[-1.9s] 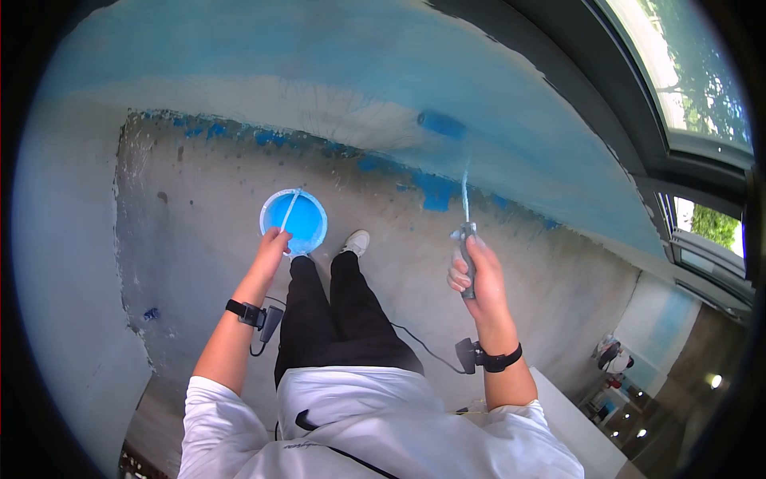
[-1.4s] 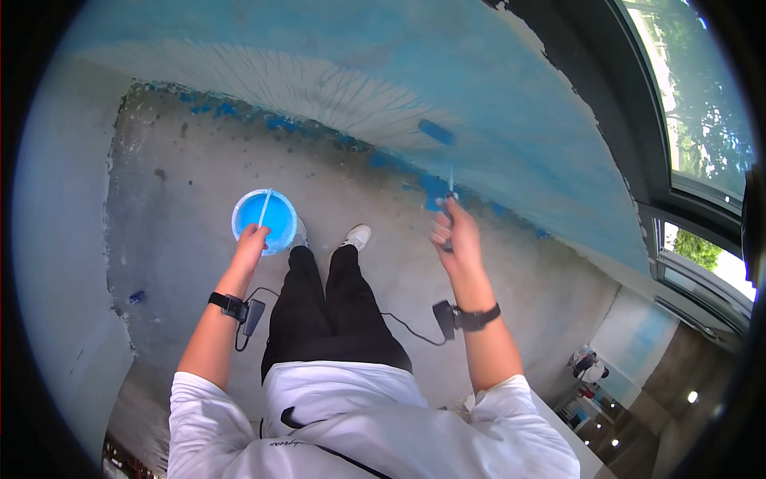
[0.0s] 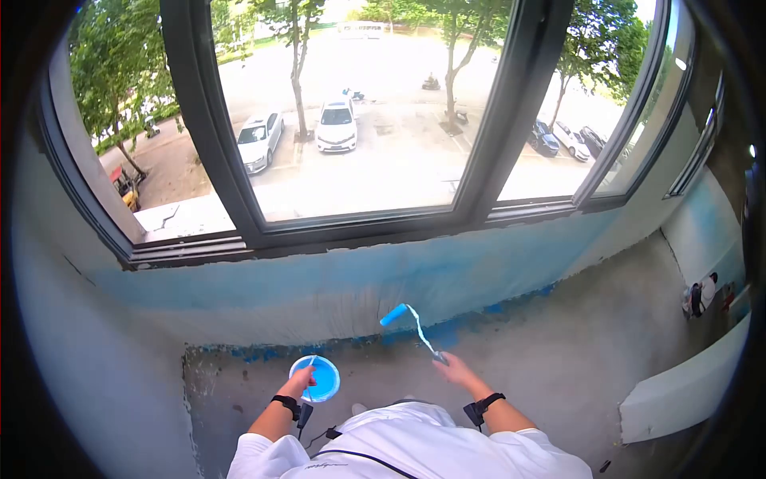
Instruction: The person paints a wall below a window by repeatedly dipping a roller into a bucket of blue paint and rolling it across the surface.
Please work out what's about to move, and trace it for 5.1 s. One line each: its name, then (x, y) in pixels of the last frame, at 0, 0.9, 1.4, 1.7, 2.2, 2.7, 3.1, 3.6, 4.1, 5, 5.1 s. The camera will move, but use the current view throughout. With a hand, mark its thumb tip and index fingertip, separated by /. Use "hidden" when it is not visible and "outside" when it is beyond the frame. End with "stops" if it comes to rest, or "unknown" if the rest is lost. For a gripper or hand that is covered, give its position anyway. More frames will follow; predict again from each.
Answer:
white bucket of blue paint: (315, 378) (384, 349) (408, 347) (422, 352) (432, 355) (434, 353) (416, 357) (355, 366) (314, 376) (294, 377) (295, 376)
small blue paint roller with grey handle: (419, 329) (416, 356) (426, 354) (427, 358) (442, 358) (453, 366) (443, 365) (390, 378) (346, 388) (331, 390) (330, 389)
left hand: (315, 368)/(315, 374) (374, 342)/(376, 347) (402, 343)/(402, 349) (415, 349)/(415, 353) (423, 351)/(423, 355) (425, 348)/(425, 355) (405, 353)/(406, 356) (356, 360)/(360, 364) (325, 369)/(329, 372) (308, 367)/(313, 368) (308, 365)/(313, 367)
right hand: (433, 362)/(438, 365) (444, 368)/(446, 367) (445, 366)/(450, 366) (440, 369)/(443, 370) (474, 368)/(473, 361) (477, 374)/(480, 382) (467, 373)/(467, 382) (414, 389)/(419, 398) (370, 399)/(371, 408) (350, 404)/(357, 411) (351, 403)/(357, 411)

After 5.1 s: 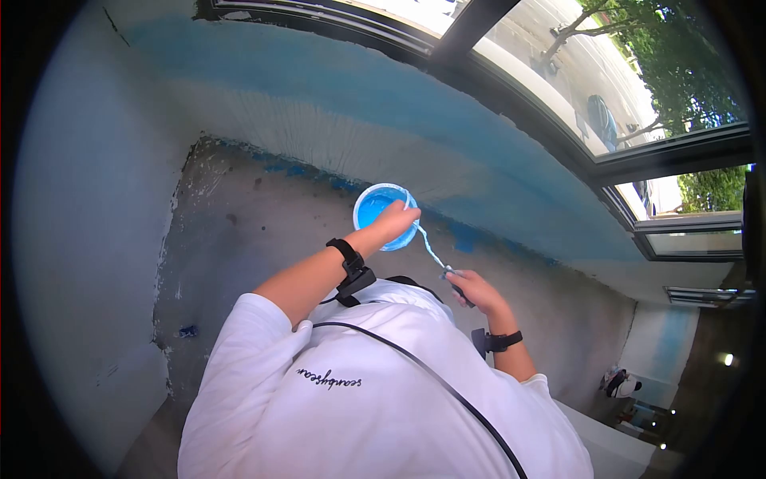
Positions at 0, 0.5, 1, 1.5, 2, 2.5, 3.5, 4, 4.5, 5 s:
white bucket of blue paint: (385, 217) (383, 210) (390, 193) (400, 196) (418, 195) (420, 203) (391, 212) (373, 226) (378, 225) (377, 214)
small blue paint roller with grey handle: (430, 249) (456, 232) (504, 187) (490, 185) (485, 183) (492, 185) (499, 242) (479, 253) (466, 226) (416, 215)
left hand: (416, 212)/(408, 214) (408, 204)/(401, 207) (401, 188)/(397, 192) (395, 189)/(394, 193) (408, 192)/(407, 194) (412, 196)/(409, 198) (396, 196)/(394, 201) (375, 209)/(378, 215) (372, 224)/(372, 227) (377, 216)/(370, 217)
right hand: (450, 274)/(446, 283) (471, 258)/(463, 266) (503, 197)/(498, 199) (490, 191)/(489, 194) (483, 186)/(481, 189) (491, 190)/(489, 194) (491, 266)/(488, 267) (488, 287)/(490, 280) (484, 251)/(485, 246) (432, 231)/(433, 229)

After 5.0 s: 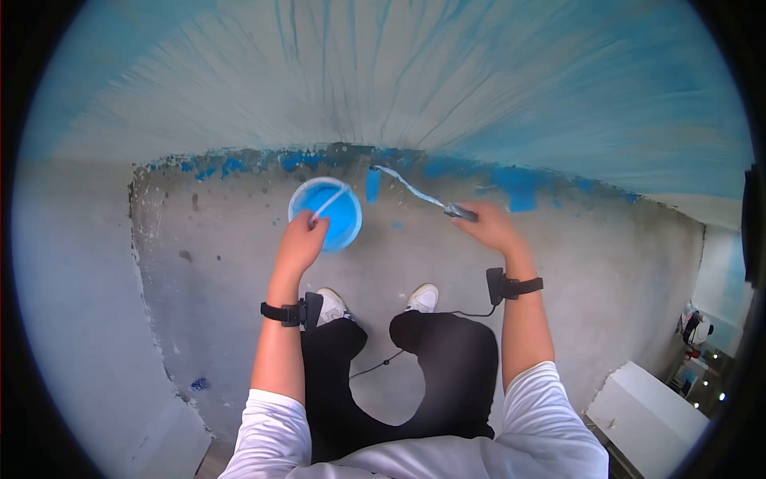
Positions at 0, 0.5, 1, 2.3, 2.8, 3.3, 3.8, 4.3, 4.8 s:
white bucket of blue paint: (326, 214) (338, 207) (358, 193) stops
small blue paint roller with grey handle: (414, 192) (373, 208) (381, 190) (375, 197) (373, 197) (388, 203) (393, 203) (402, 187) (522, 171)
left hand: (324, 220)/(316, 224) (346, 204)/(340, 205) (363, 196)/(360, 198) (348, 185)/(353, 187) (348, 185)/(352, 188) (350, 184)/(354, 187) (351, 185)/(356, 187) (356, 183)/(359, 184) (358, 188)/(362, 191)
right hand: (459, 219)/(461, 212) (404, 218)/(408, 212) (398, 200)/(406, 197) (393, 208)/(399, 201) (396, 207)/(400, 201) (411, 209)/(415, 215) (417, 210)/(417, 216) (439, 209)/(441, 199) (514, 209)/(515, 213)

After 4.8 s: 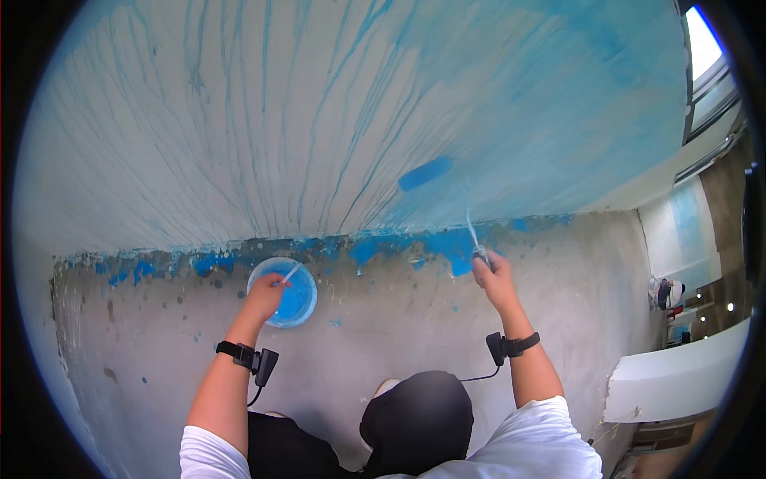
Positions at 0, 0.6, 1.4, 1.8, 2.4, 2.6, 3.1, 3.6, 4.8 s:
small blue paint roller with grey handle: (468, 216) (479, 171) (465, 175) (450, 175) (418, 177) (441, 145) (413, 176) (417, 140) (396, 160)
right hand: (472, 260)/(473, 264) (475, 219)/(467, 229) (454, 220)/(448, 231) (436, 218)/(428, 229) (401, 216)/(392, 229) (417, 196)/(406, 211) (392, 217)/(398, 209) (390, 198)/(381, 205) (382, 207)/(374, 213)

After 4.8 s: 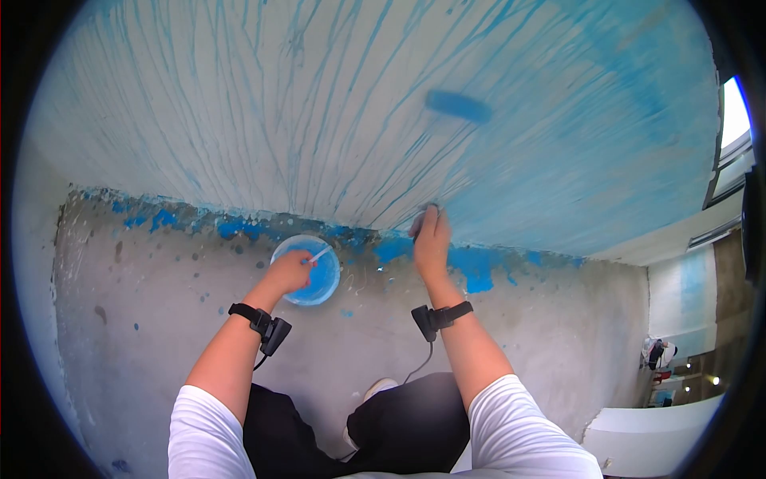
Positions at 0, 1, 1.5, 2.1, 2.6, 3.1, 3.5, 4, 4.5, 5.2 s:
small blue paint roller with grey handle: (452, 166) (455, 166) (453, 167) (464, 158) (442, 188) (451, 192) (468, 166) (456, 223) (458, 185) (479, 200)
left hand: (310, 264)/(313, 268) (217, 418)/(562, 372) (273, 478)/(548, 460) (386, 286)/(400, 264) (321, 270)/(311, 256) (320, 268)/(313, 275) stops
right hand: (431, 206)/(421, 211) (431, 207)/(420, 213) (430, 207)/(419, 210) (441, 201)/(430, 211) (427, 222)/(420, 233) (433, 225)/(426, 238) (446, 208)/(436, 219) (448, 254)/(446, 256) (444, 223)/(440, 225) (466, 236)/(460, 247)

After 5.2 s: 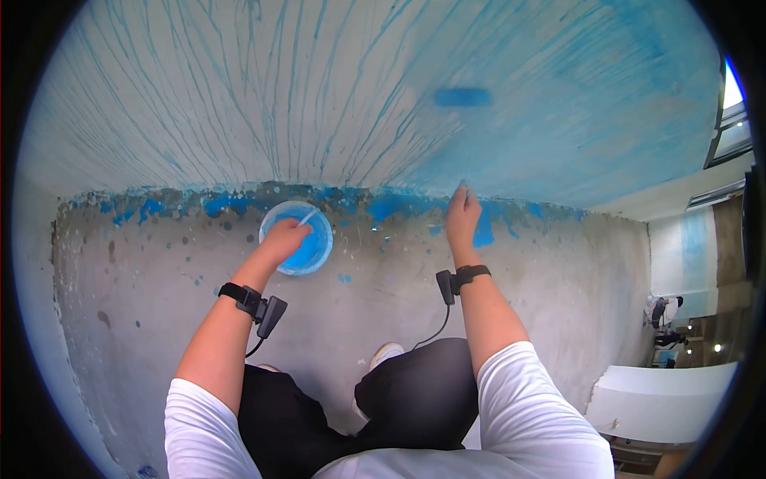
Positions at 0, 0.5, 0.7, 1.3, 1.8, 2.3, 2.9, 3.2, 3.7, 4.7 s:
white bucket of blue paint: (296, 237) (296, 238) (295, 239) (294, 238) (287, 241) (274, 248) stops
small blue paint roller with grey handle: (472, 147) (466, 184) (470, 148) (452, 178) (392, 216) (326, 239) (300, 246) stops
left hand: (308, 227)/(303, 237) (309, 227)/(304, 237) (309, 227)/(304, 237) (303, 228)/(299, 235) (303, 227)/(297, 235) (278, 226)/(276, 233) (264, 223)/(263, 226) stops
right hand: (460, 187)/(455, 199) (460, 213)/(459, 218) (459, 187)/(458, 193) (447, 209)/(446, 217) (417, 240)/(430, 250) (363, 253)/(376, 252) (333, 259)/(336, 253) stops

